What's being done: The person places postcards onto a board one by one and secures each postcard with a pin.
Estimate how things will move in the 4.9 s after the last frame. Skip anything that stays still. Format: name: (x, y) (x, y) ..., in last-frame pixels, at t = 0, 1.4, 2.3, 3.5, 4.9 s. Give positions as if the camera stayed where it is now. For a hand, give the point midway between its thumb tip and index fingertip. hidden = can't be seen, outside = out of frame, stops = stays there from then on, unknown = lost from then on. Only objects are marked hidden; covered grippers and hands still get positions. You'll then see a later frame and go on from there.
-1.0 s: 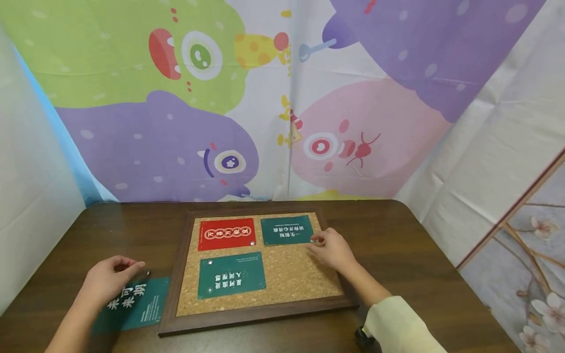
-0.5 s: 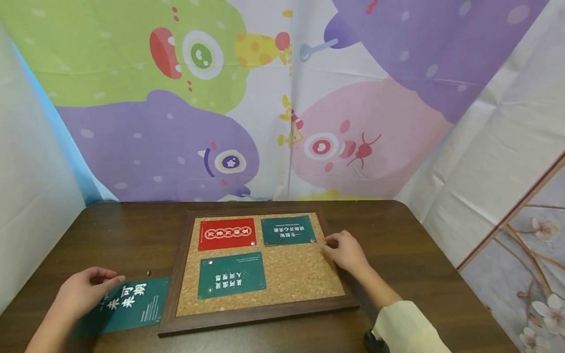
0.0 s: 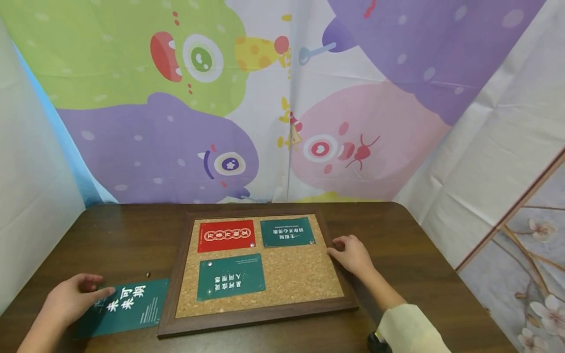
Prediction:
green postcard with large white characters 未来可期: (126, 307) (123, 307) (116, 303) (118, 290) hidden
left hand: (114, 280) (108, 289) (94, 276) (90, 269) unknown

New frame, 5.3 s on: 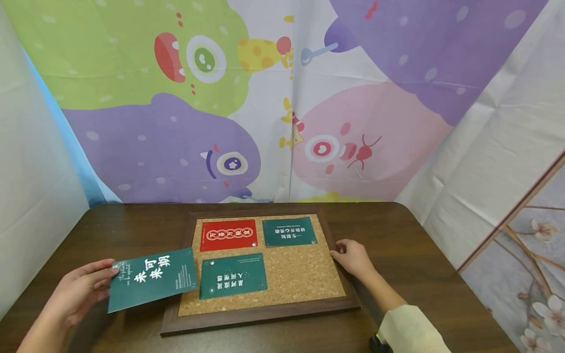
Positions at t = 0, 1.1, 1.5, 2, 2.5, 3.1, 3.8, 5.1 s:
green postcard with large white characters 未来可期: hidden (174, 278) (183, 275) (192, 273) (205, 272) (222, 271) (238, 271) (266, 272)

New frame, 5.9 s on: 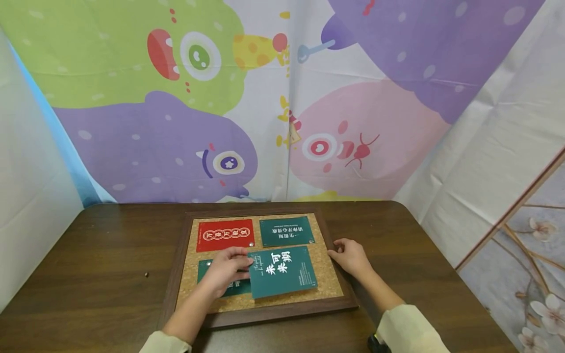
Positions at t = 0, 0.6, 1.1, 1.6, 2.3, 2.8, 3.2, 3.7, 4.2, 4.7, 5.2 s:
green postcard with large white characters 未来可期: (282, 272) (288, 271) (293, 269) stops
left hand: (251, 252) (259, 252) (264, 250) (266, 251) (267, 252) (268, 252) (267, 252) (267, 255) (266, 251) (258, 246) (242, 243)

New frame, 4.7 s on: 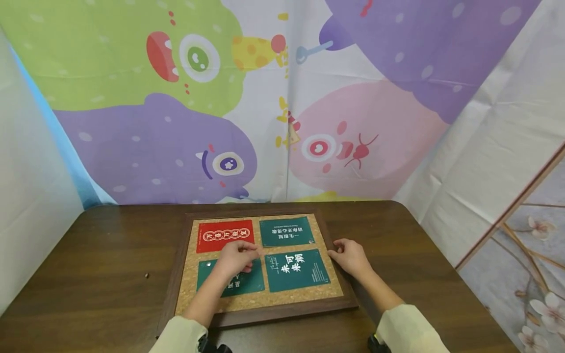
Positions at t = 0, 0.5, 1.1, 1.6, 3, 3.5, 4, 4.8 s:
left hand: (258, 247) (242, 243) (227, 244) (217, 246) (187, 252) (179, 255) (170, 257) (152, 266)

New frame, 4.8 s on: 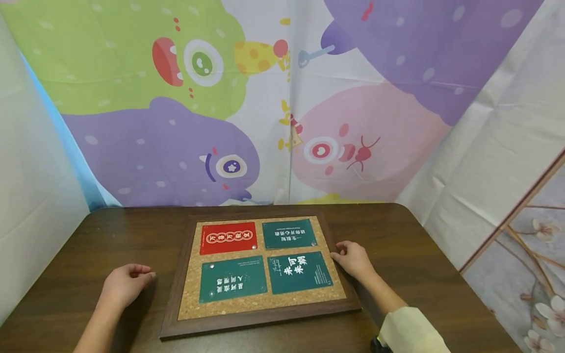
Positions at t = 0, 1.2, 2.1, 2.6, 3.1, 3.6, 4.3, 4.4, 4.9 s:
small metal pushpin: hidden (152, 277) (158, 274) (159, 272) (168, 270) (175, 268) (187, 269) (191, 269) (205, 270)
left hand: (156, 267) (155, 268) (161, 267) (162, 265) (171, 265) (177, 262) (190, 263) (192, 263) (206, 266)
right hand: (329, 247) (329, 247) (317, 246) (308, 252) stops

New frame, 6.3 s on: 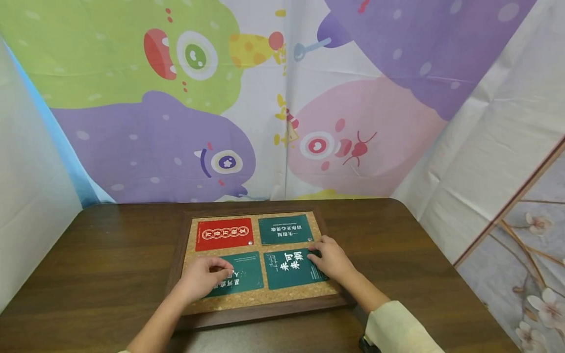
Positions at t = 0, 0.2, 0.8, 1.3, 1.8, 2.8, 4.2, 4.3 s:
small metal pushpin: (232, 272) (238, 273) (257, 278) (272, 284) (272, 285) (271, 287) hidden hidden
left hand: (233, 267) (239, 267) (256, 272) (271, 278) (271, 279) (268, 280) (264, 275) (265, 275)

